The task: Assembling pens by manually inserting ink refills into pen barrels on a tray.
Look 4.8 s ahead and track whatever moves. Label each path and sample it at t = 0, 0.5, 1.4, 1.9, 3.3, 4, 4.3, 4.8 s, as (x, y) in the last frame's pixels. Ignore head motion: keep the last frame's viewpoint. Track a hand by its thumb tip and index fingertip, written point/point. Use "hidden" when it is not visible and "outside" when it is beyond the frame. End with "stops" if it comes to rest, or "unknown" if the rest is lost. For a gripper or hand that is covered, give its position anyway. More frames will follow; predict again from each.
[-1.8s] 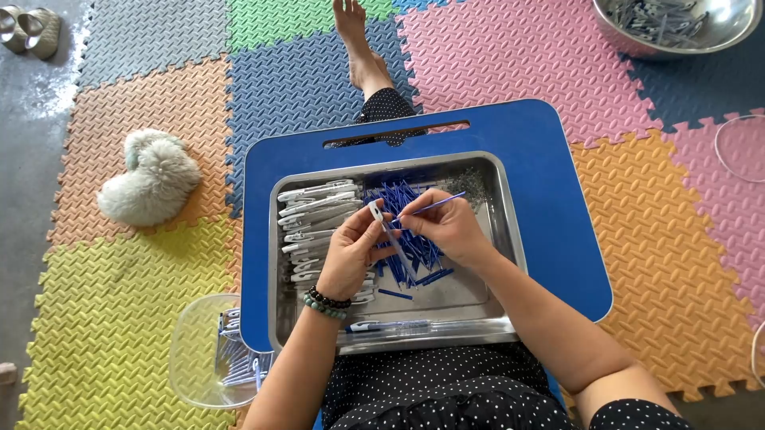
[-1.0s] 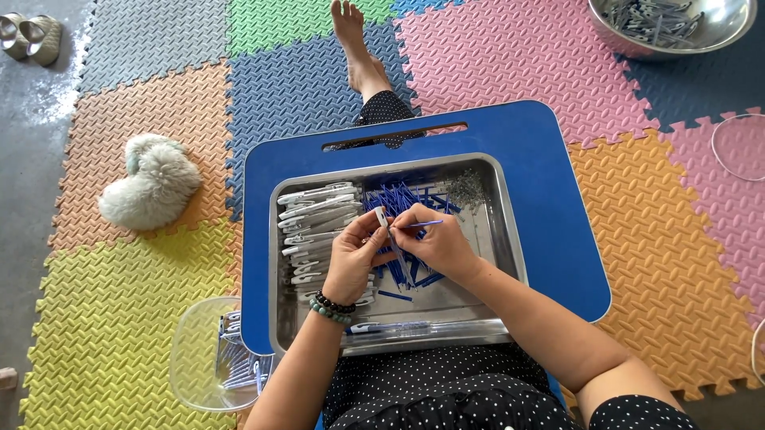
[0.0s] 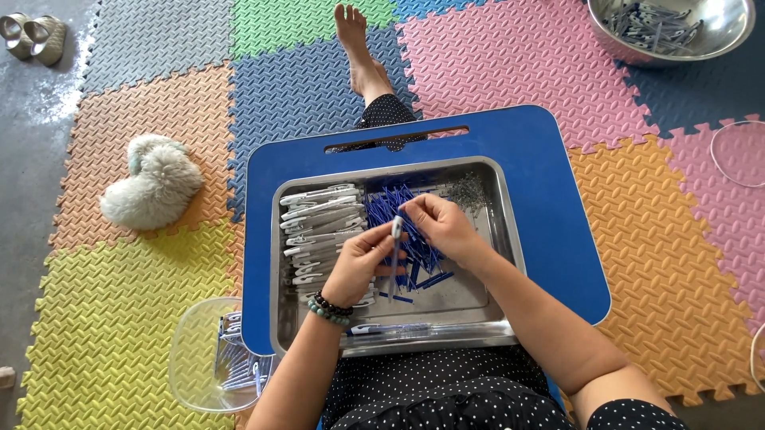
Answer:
blue ink refill: (427, 224) (437, 204) (414, 212) (416, 217) (465, 171) (443, 192) (423, 213) (419, 228)
clear pen barrel with white clip: (394, 253) (399, 265) (388, 286) (378, 266) hidden hidden hidden hidden
clear pen barrel with white clip: (391, 328) (391, 328) (391, 328) (391, 328) (391, 328) (393, 300) (408, 254) (392, 255)
left hand: (390, 236)/(397, 221) (400, 254)/(410, 238) (396, 261)/(405, 240) (384, 242)/(394, 239) (362, 310)/(360, 313) (383, 303)/(384, 286) (383, 238)/(382, 226) (375, 234)/(381, 214)
right hand: (408, 201)/(403, 210) (471, 161)/(453, 163) (412, 216)/(411, 222) (415, 213)/(415, 218) (462, 174)/(464, 174) (433, 197)/(434, 193) (405, 224)/(411, 217) (394, 247)/(399, 238)

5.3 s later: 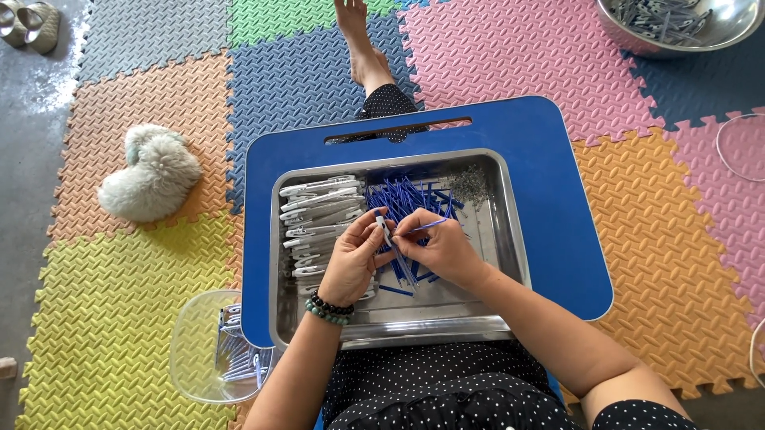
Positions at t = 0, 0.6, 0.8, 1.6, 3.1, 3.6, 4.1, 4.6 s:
blue ink refill: (424, 227) (412, 260) (412, 261) hidden hidden hidden (437, 216) (509, 151)
clear pen barrel with white clip: (394, 250) (394, 253) (394, 251) (400, 272) (368, 268) (392, 265) (393, 286) (391, 268)
left hand: (379, 229)/(382, 208) (378, 230)/(379, 208) (379, 231)/(380, 208) (398, 248)/(403, 236) (363, 233)/(373, 226) (389, 244)/(403, 237) (393, 250)/(408, 243) (404, 244)/(404, 224)
right hand: (394, 247)/(398, 239) (391, 249)/(392, 251) (390, 246)/(392, 248) (404, 221)/(406, 230) (387, 220)/(387, 218) (418, 227)/(396, 236) (422, 227)/(409, 233) (492, 154)/(490, 159)

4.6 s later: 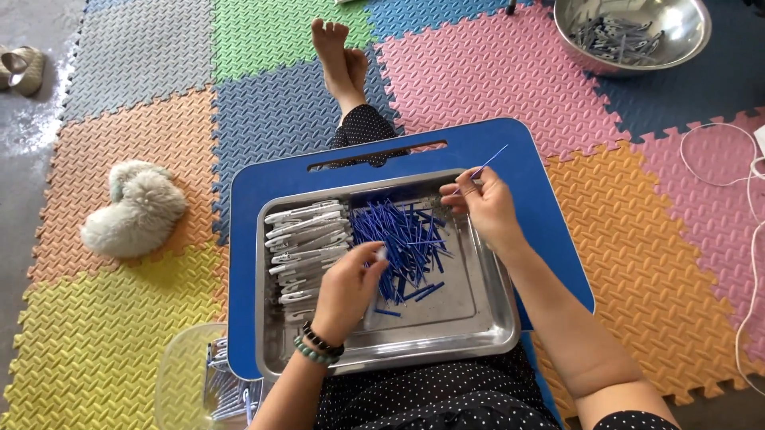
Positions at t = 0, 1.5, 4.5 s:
blue ink refill: (480, 170) (597, 175) (474, 199)
bunch of clear and blue pens: (228, 385) (262, 275) (159, 367)
left hand: (386, 262)/(385, 243) (249, 270)/(231, 274) (121, 371)/(125, 362)
right hand: (464, 173)/(464, 177) (568, 173)/(573, 180) (459, 208)/(459, 210)

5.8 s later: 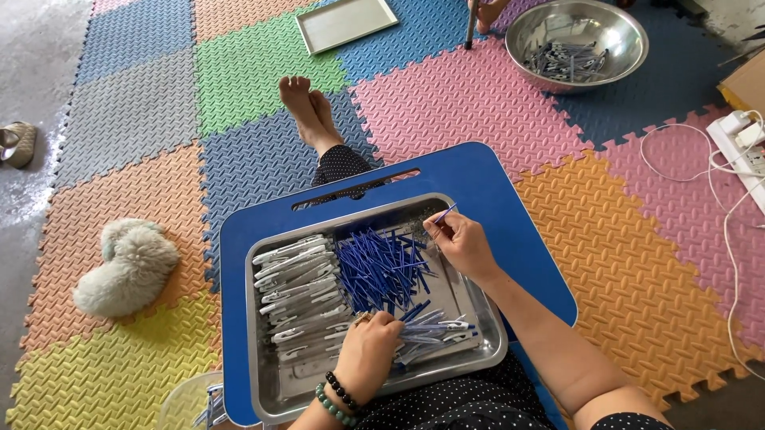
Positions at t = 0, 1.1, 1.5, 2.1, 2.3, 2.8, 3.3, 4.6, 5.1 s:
blue ink refill: (442, 216) (415, 219) (397, 226) (385, 242) (389, 246) (384, 256) (381, 273) hidden (401, 251)
bunch of clear and blue pens: (424, 333) (408, 343) stops
clear pen barrel with white clip: hidden (362, 254) (359, 269) (359, 280) (361, 284) (363, 284) (364, 287) (378, 308) (379, 319)
left hand: (401, 340)/(399, 335) (363, 279)/(363, 259) (355, 276)/(343, 264) (357, 283)/(350, 256) (360, 286)/(349, 256) (363, 286)/(351, 256) (364, 283)/(349, 258) (380, 309)/(382, 283) (381, 321)/(383, 279)
right hand: (427, 229)/(428, 229) (399, 228)/(397, 228) (381, 236)/(383, 231) (367, 256)/(370, 251) (368, 262)/(372, 258) (360, 275)/(365, 267) (359, 281)/(358, 275) (374, 262)/(376, 268) (415, 218)/(402, 219)

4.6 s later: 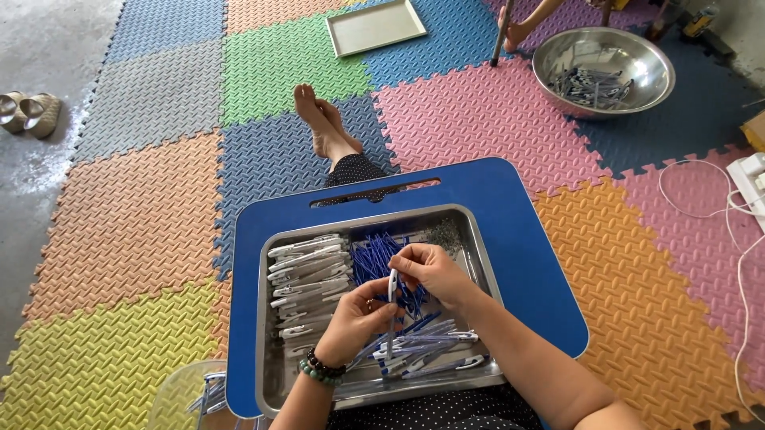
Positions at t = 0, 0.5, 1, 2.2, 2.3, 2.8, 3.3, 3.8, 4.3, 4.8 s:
blue ink refill: hidden (419, 254) (423, 248) (401, 257) (399, 259) (453, 216) (454, 216) (465, 213) (414, 248) (406, 263)
clear pen barrel with white clip: (392, 308) (393, 319) (386, 317) (356, 307) (355, 298) (304, 302) (327, 325) hidden hidden hidden
clear pen barrel with white clip: (366, 345) (366, 345) (366, 345) (366, 345) (366, 345) (366, 345) (366, 345) (365, 343) (364, 292) (381, 295)
left hand: (394, 309)/(398, 283) (395, 322)/(399, 280) (389, 319)/(392, 272) (360, 285)/(375, 282) (359, 282)/(374, 282) (309, 301)/(308, 281) (332, 334)/(336, 327) (342, 366)/(334, 359) (353, 273)/(355, 262) (380, 296)/(372, 262)
right hand: (393, 262)/(394, 269) (437, 223)/(424, 223) (431, 230)/(420, 231) (401, 245)/(398, 260) (396, 250)/(396, 265) (446, 213)/(445, 216) (446, 214)/(447, 218) (454, 215)/(454, 214) (391, 262)/(397, 256) (380, 278)/(384, 272)

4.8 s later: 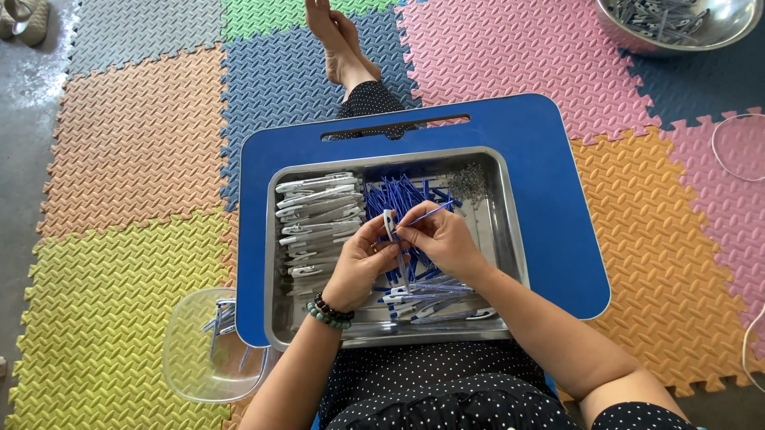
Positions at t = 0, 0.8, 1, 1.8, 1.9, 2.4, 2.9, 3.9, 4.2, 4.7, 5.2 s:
blue ink refill: (427, 215) (415, 241) (421, 222) (420, 213) (437, 196) hidden hidden (415, 215) (462, 178) (488, 170) (485, 171)
clear pen barrel with white clip: (397, 247) (396, 243) (394, 245) (404, 272) (404, 280) (391, 262) (374, 258) (367, 270) (348, 257) (339, 304) hidden
left hand: (395, 248)/(389, 212) (396, 242)/(384, 217) (393, 242)/(383, 212) (407, 272)/(415, 243) (407, 278)/(417, 250) (388, 247)/(389, 219) (375, 238)/(387, 231) (374, 245)/(384, 235) (350, 247)/(351, 218) (347, 307)/(347, 302) (439, 284)/(437, 281)
right hand: (397, 230)/(403, 224) (396, 241)/(393, 232) (399, 230)/(399, 207) (428, 192)/(420, 199) (455, 174)/(440, 176) (416, 204)/(411, 200) (408, 220)/(400, 219) (421, 206)/(413, 212) (462, 173)/(452, 179) (481, 171)/(473, 174) (478, 171)/(472, 175)

